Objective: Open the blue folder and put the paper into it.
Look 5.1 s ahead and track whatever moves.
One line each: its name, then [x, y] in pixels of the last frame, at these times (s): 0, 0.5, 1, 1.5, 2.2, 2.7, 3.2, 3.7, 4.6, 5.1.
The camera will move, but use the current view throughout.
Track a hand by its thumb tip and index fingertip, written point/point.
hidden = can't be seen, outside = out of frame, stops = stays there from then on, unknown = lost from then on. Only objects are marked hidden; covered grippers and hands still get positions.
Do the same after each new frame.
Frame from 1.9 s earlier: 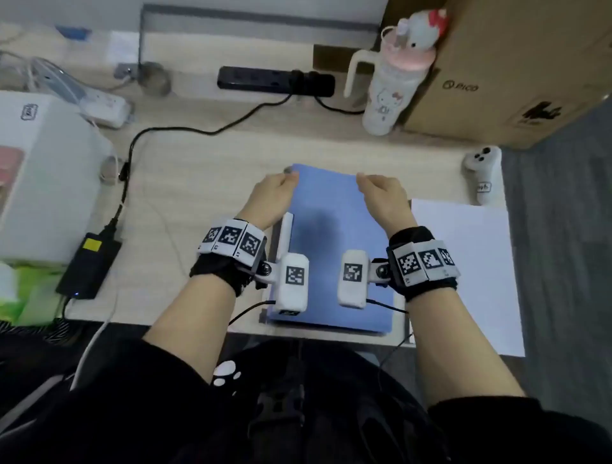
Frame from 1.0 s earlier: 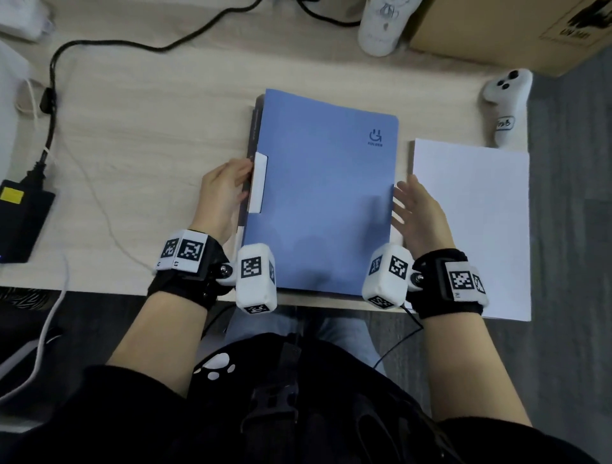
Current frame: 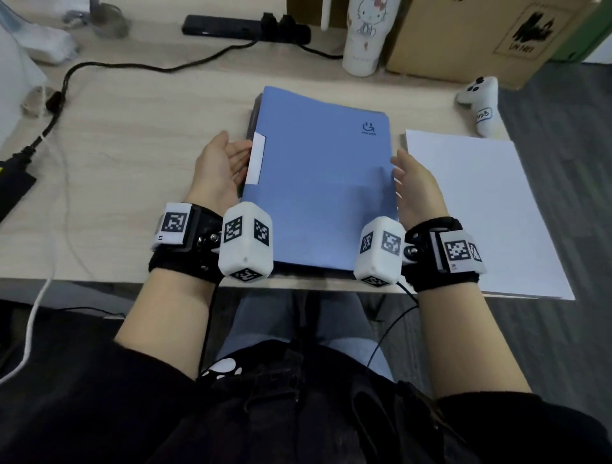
blue folder with white clip: [322, 177] [326, 172] [331, 133] [336, 138] [349, 161] [358, 166] [376, 151] [363, 175] [338, 167] [289, 167]
left hand: [227, 133]/[257, 144] [262, 148]/[255, 120] [247, 144]/[233, 110] [240, 151]/[234, 104] [233, 147]/[246, 117] [221, 94]/[200, 77] [286, 139]/[299, 147] [302, 180]/[310, 160] [315, 158]/[326, 166] [91, 116]/[181, 111]
right hand: [394, 154]/[380, 159] [384, 158]/[384, 155] [399, 158]/[406, 139] [415, 161]/[417, 137] [427, 176]/[431, 154] [440, 178]/[442, 156] [450, 176]/[452, 154] [424, 198]/[416, 190] [372, 125]/[352, 120] [227, 168]/[238, 120]

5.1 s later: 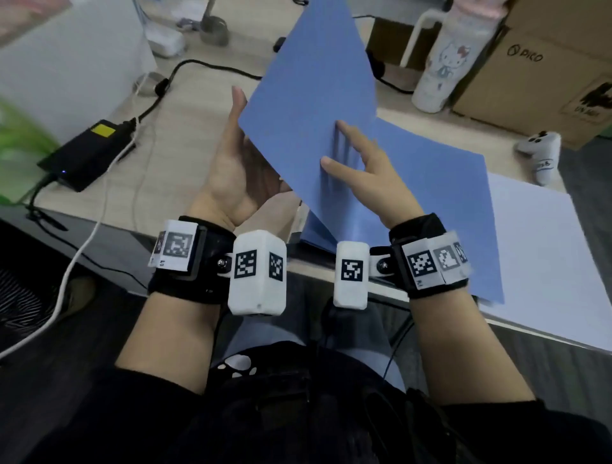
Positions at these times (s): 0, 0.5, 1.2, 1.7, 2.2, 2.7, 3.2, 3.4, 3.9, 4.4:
blue folder with white clip: [368, 172] [364, 179] [366, 176] [358, 182] [357, 181] [364, 179] stops
white paper sheets: [545, 254] [545, 254] [545, 254] [545, 254] [545, 254] [545, 254] [545, 254] [545, 254] [544, 251] [541, 240]
left hand: [243, 92]/[311, 102] [206, 157]/[210, 144] [355, 195]/[355, 160] [361, 221]/[349, 166] [363, 219]/[350, 167] [441, 231]/[445, 201] [528, 270]/[535, 258] [515, 273]/[527, 259] [512, 275]/[526, 258] [537, 252]/[543, 256]
right hand: [324, 160]/[337, 123] [305, 194]/[329, 161] [357, 176]/[366, 174] [354, 193]/[363, 173] [351, 195]/[357, 178] [481, 215]/[472, 205] [564, 273]/[593, 270] [557, 280]/[605, 287] [587, 280]/outside [552, 258]/[559, 248]

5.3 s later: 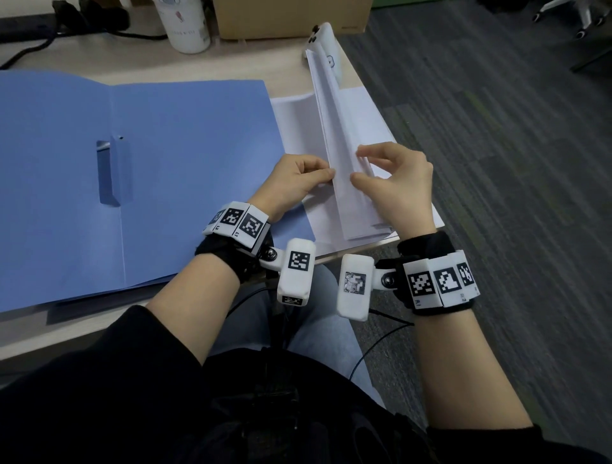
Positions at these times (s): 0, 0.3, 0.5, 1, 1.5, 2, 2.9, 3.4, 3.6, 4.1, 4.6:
white paper sheets: [330, 158] [330, 156] [327, 158] [325, 157] [336, 156] [334, 156] [210, 39] [185, 85] [177, 84] [161, 103] [202, 162]
left hand: [332, 173]/[335, 179] [331, 175]/[334, 177] [332, 173]/[332, 178] [329, 172]/[332, 174] [331, 176]/[331, 175] [329, 141]/[340, 174] [121, 70]/[127, 69] [81, 121]/[103, 138] [74, 133]/[99, 154] [65, 142]/[102, 160] [98, 205]/[119, 168]
right hand: [356, 173]/[356, 151] [387, 168]/[391, 153] [329, 181]/[345, 157] [323, 174]/[343, 153] [385, 157]/[398, 128] [368, 181]/[373, 161] [311, 95]/[320, 39] [250, 134]/[259, 124] [247, 144]/[257, 134] [249, 141]/[248, 135] [248, 172]/[263, 166]

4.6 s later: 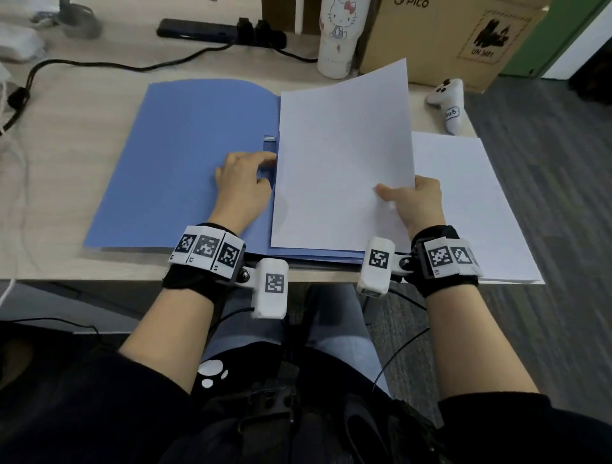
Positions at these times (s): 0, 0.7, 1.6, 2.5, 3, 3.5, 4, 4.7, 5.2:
blue folder with white clip: [270, 166] [273, 167] [277, 171] [276, 173] [267, 176] [328, 166] [354, 175] [346, 174] [344, 176]
white paper sheets: [344, 167] [340, 171] [337, 176] [351, 182] [351, 182] [351, 182] [351, 182] hidden hidden
left hand: [253, 179]/[275, 155] [245, 188]/[274, 162] [257, 192]/[282, 168] [90, 180]/[80, 172] [121, 184]/[131, 150] [308, 222]/[299, 150] [326, 194]/[323, 188] [293, 181]/[288, 164] [292, 170]/[286, 155]
right hand: [373, 186]/[383, 184] [370, 188]/[380, 189] [362, 191]/[389, 158] [237, 203]/[265, 188] [228, 187]/[260, 182] [311, 162]/[283, 159] [466, 174]/[420, 178] [415, 193]/[421, 181] [391, 196]/[405, 174]

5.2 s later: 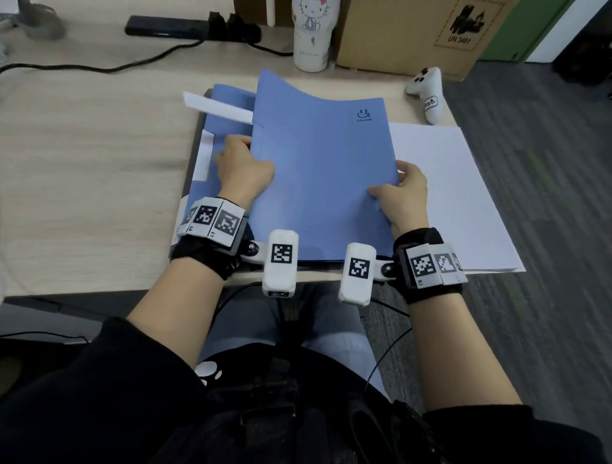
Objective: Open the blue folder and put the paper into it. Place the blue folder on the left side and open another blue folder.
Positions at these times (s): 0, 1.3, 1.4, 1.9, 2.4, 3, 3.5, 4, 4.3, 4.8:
blue folder with white clip: [323, 172] [321, 166] [324, 163] [327, 166] [326, 168] [322, 164] [282, 163] [172, 161] [101, 135] [63, 130]
left hand: [268, 169]/[261, 153] [189, 110]/[183, 105] [182, 105]/[180, 90] [184, 115]/[197, 149] [207, 150]/[216, 157] [205, 128]/[222, 139] [158, 128]/[206, 140] [78, 192]/[97, 165] [8, 172]/[36, 148] outside
right hand: [370, 191]/[384, 168] [367, 166]/[369, 156] [369, 165]/[370, 155] [373, 171]/[374, 161] [369, 172]/[369, 164] [361, 171]/[364, 159] [332, 161]/[338, 150] [244, 138]/[260, 118] [181, 126]/[189, 104] [134, 135]/[139, 114]

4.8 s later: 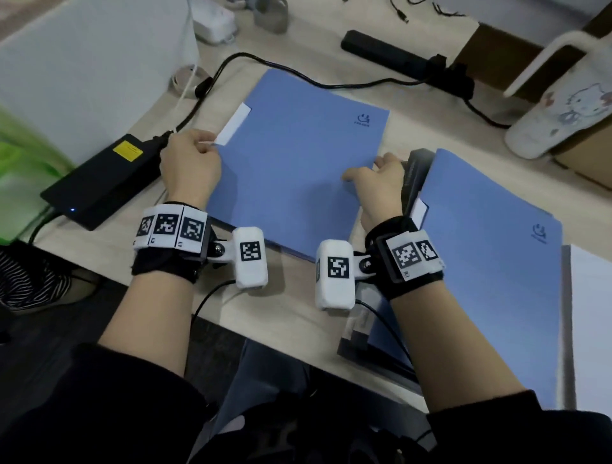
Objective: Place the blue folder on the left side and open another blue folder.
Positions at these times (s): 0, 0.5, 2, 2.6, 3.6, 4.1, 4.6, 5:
blue folder with white clip: [295, 161] [297, 160] [301, 173] [323, 194] stops
blue folder with white clip: [483, 273] [483, 273] [483, 273] [458, 267] [527, 250] [540, 261] [555, 275] [535, 291]
left hand: [205, 149]/[215, 137] [217, 155]/[218, 145] [318, 195]/[294, 166] [434, 255]/[412, 223] [460, 256]/[479, 234] [455, 270]/[476, 229] [424, 236]/[438, 218] [400, 184]/[381, 167]
right hand: [341, 178]/[362, 163] [331, 174]/[357, 165] [389, 197]/[386, 179] [483, 292]/[503, 262] outside outside outside outside

